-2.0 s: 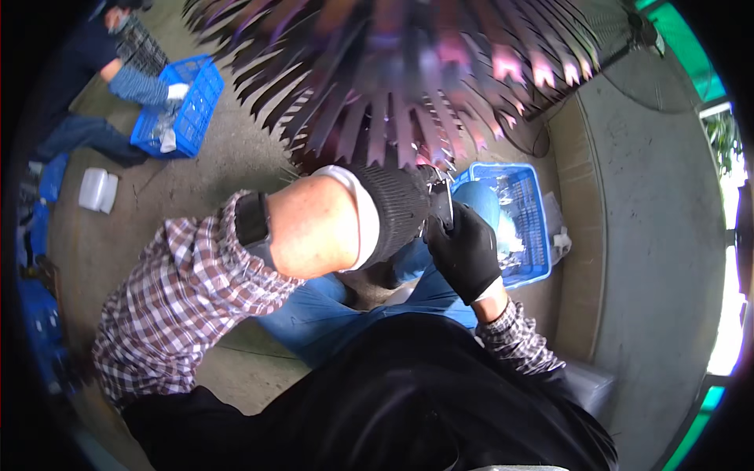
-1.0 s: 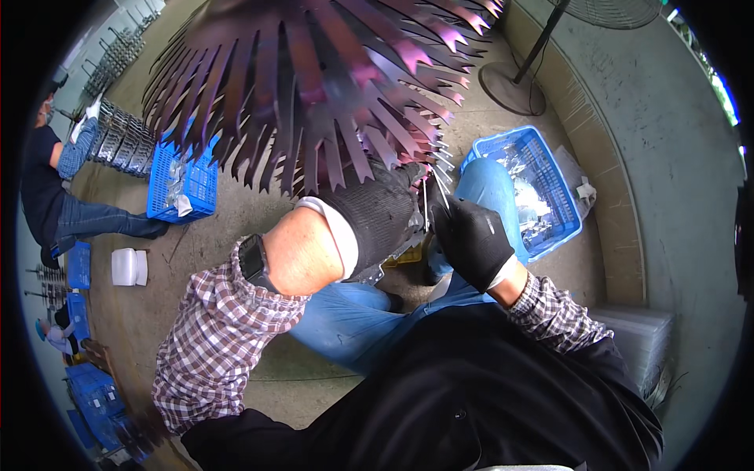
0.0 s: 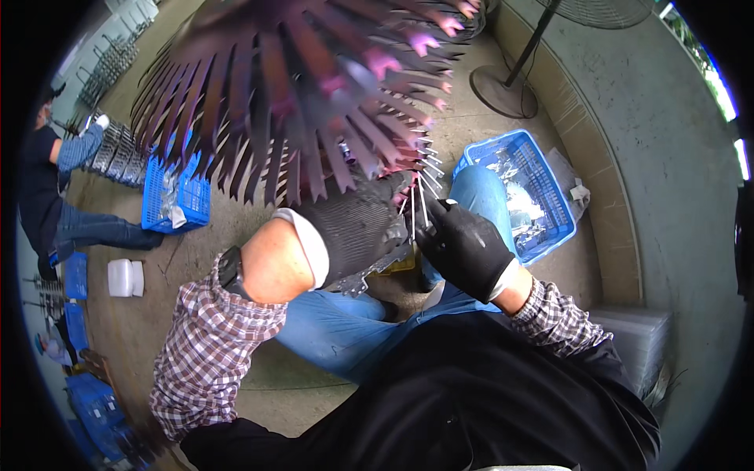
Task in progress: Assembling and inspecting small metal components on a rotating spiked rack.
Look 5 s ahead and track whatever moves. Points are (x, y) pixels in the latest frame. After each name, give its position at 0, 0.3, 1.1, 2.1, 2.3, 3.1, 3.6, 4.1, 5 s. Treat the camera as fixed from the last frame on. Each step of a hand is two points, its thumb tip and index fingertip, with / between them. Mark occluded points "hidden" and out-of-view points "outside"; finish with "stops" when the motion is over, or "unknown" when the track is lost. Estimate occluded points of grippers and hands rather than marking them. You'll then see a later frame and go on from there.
purple spiked rack: (324, 124) (315, 135) (319, 107) (320, 115) (319, 112) (327, 109) (332, 110) (330, 105) (288, 144)
flat gray metal plate: (368, 271) (359, 264) (424, 241) (429, 202) (432, 199) (432, 187) (436, 187) (435, 182) hidden
left hand: (397, 234)/(392, 223) (380, 230)/(370, 227) (415, 204)/(427, 171) (382, 197)/(403, 162) (381, 200)/(403, 163) (386, 200)/(420, 168) (392, 201)/(426, 164) (396, 200)/(417, 166) (277, 182)/(283, 150)
right hand: (434, 229)/(426, 197) (424, 238)/(422, 184) (444, 255)/(428, 247) (435, 215)/(433, 208) (437, 215)/(434, 208) (432, 207)/(436, 205) (436, 205)/(442, 204) (434, 203)/(439, 199) (476, 170)/(472, 155)

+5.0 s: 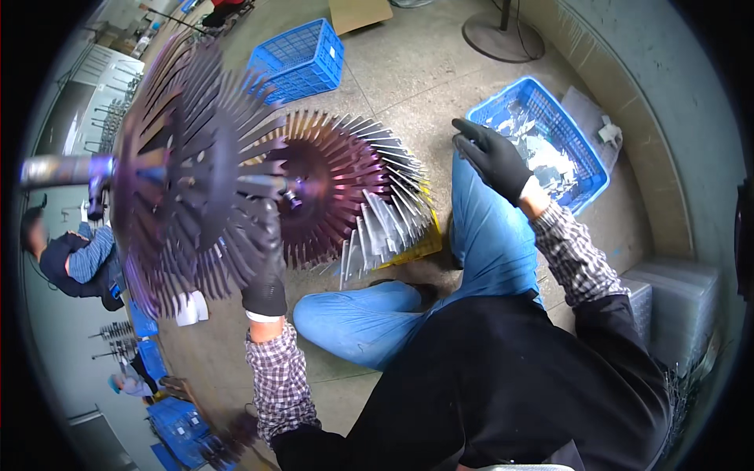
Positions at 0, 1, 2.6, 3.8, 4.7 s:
purple spiked rack: (265, 186) (259, 199) (427, 99) (317, 182) (312, 185)
yellow plastic crate: (418, 241) (418, 241) (400, 219) (299, 281) (314, 276)
left hand: (266, 221)/(255, 200) (245, 197)/(228, 180) (456, 220)/(448, 208) (296, 301)/(291, 292) (308, 237)/(297, 219)
right hand: (460, 148)/(456, 130) (280, 198)/(249, 158) outside (315, 180)/(294, 174) (534, 81)/(519, 64)

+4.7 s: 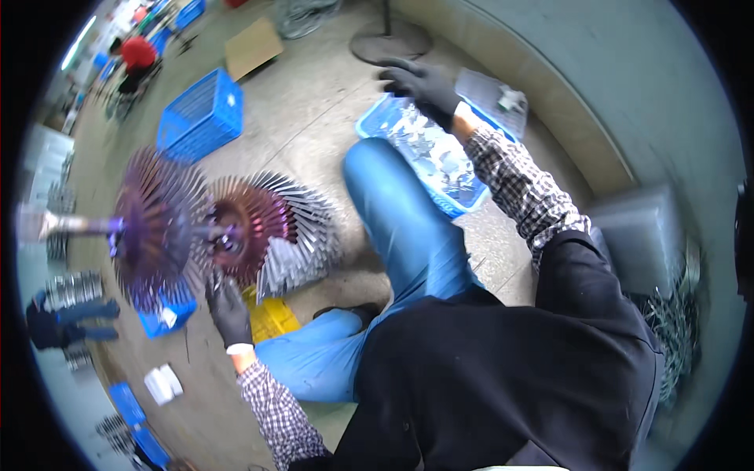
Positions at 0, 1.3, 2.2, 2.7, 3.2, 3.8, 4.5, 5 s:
flat gray metal plate: hidden (480, 141) (365, 281) (349, 275) (351, 260) (315, 233) stops
flat gray metal plate: hidden hidden hidden (360, 293) (356, 295) (291, 304) (294, 289) (297, 279)
left hand: (234, 284)/(221, 269) (217, 323)/(216, 312) (361, 277)/(368, 273) (342, 285)/(345, 278) (346, 302)/(347, 287) (276, 305)/(274, 291) (281, 291)/(275, 287) (286, 274)/(280, 276)
right hand: (396, 73)/(381, 62) (502, 136)/(498, 143) (377, 270)/(357, 258) (359, 281)/(367, 284) (359, 257)/(363, 270) (320, 238)/(323, 237) (316, 242)/(318, 239) (317, 246)/(312, 235)

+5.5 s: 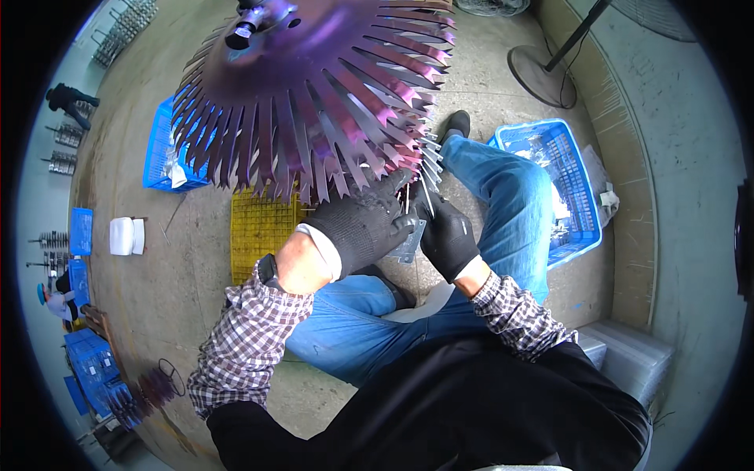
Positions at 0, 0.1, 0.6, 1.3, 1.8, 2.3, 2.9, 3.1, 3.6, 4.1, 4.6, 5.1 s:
flat gray metal plate: (408, 240) (407, 239) (410, 240) (411, 235) (411, 212) (460, 186) (423, 192) (423, 192) (424, 189) (428, 179) (428, 176) (421, 185)
left hand: (398, 219)/(411, 201) (400, 219)/(411, 199) (406, 220)/(404, 212) (411, 213)/(403, 203) (391, 204)/(407, 170) (389, 191)/(400, 158) (383, 191)/(400, 158) (376, 190)/(395, 158) (382, 191)/(407, 157) (382, 202)/(409, 165) (395, 193)/(414, 167) (386, 203)/(411, 168)
right hand: (422, 215)/(420, 198) (422, 216)/(420, 198) (425, 215)/(420, 196) (425, 215)/(418, 178) (456, 229)/(441, 207) (466, 205)/(465, 203) (428, 205)/(433, 206) (425, 205)/(431, 204) (424, 202)/(429, 204) (427, 199)/(431, 199) stops

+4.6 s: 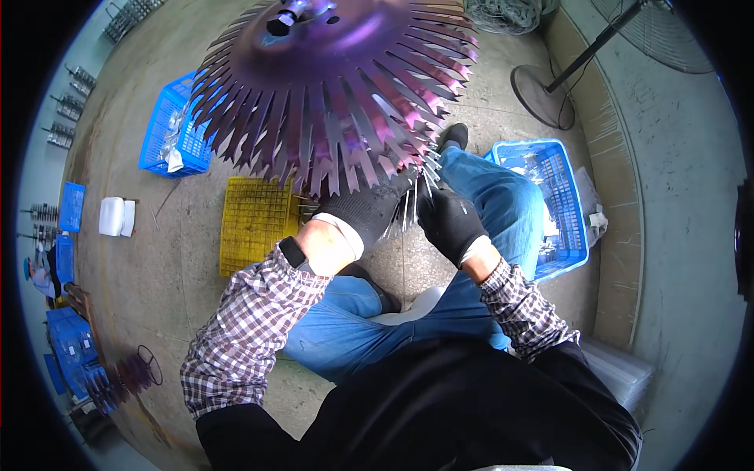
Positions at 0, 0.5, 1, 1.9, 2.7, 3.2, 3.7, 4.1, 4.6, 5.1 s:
purple spiked rack: (342, 106) (337, 105) (356, 127) (351, 122) (355, 120) (355, 116) (344, 119) (346, 120) (340, 112) (337, 105)
flat gray metal plate: hidden hidden hidden (563, 214) (435, 243) (458, 186) (428, 189) stops
left hand: (394, 196)/(414, 173) (385, 206)/(412, 174) (367, 180)/(383, 155) (361, 181)/(378, 155) (427, 247)/(425, 241) (395, 192)/(407, 164) (385, 201)/(398, 171) (384, 198)/(396, 163) (387, 187)/(403, 152) (389, 190)/(413, 158)
right hand: (424, 208)/(426, 199) (421, 211)/(424, 203) (568, 208)/(571, 201) (568, 223)/(562, 234) (448, 258)/(455, 234) (452, 199)/(452, 208) (422, 202)/(428, 205) (419, 206)/(426, 204) (420, 201)/(428, 205) (425, 201)/(431, 200)

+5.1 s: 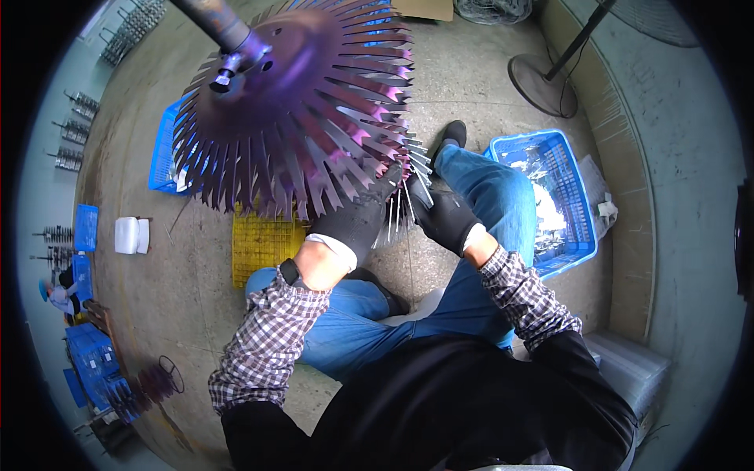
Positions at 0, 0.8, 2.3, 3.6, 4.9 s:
purple spiked rack: (318, 124) (320, 125) (328, 145) (335, 136) (316, 138)
flat gray metal plate: hidden hidden (546, 219) (460, 204) (419, 184)
left hand: (378, 200)/(399, 166) (380, 206)/(404, 174) (353, 197)/(366, 170) (396, 207)/(401, 175) (366, 203)/(385, 173)
right hand: (419, 206)/(426, 204) (418, 207)/(418, 193) (556, 221)/(558, 228) (452, 217)/(451, 198) (421, 196)/(423, 196)

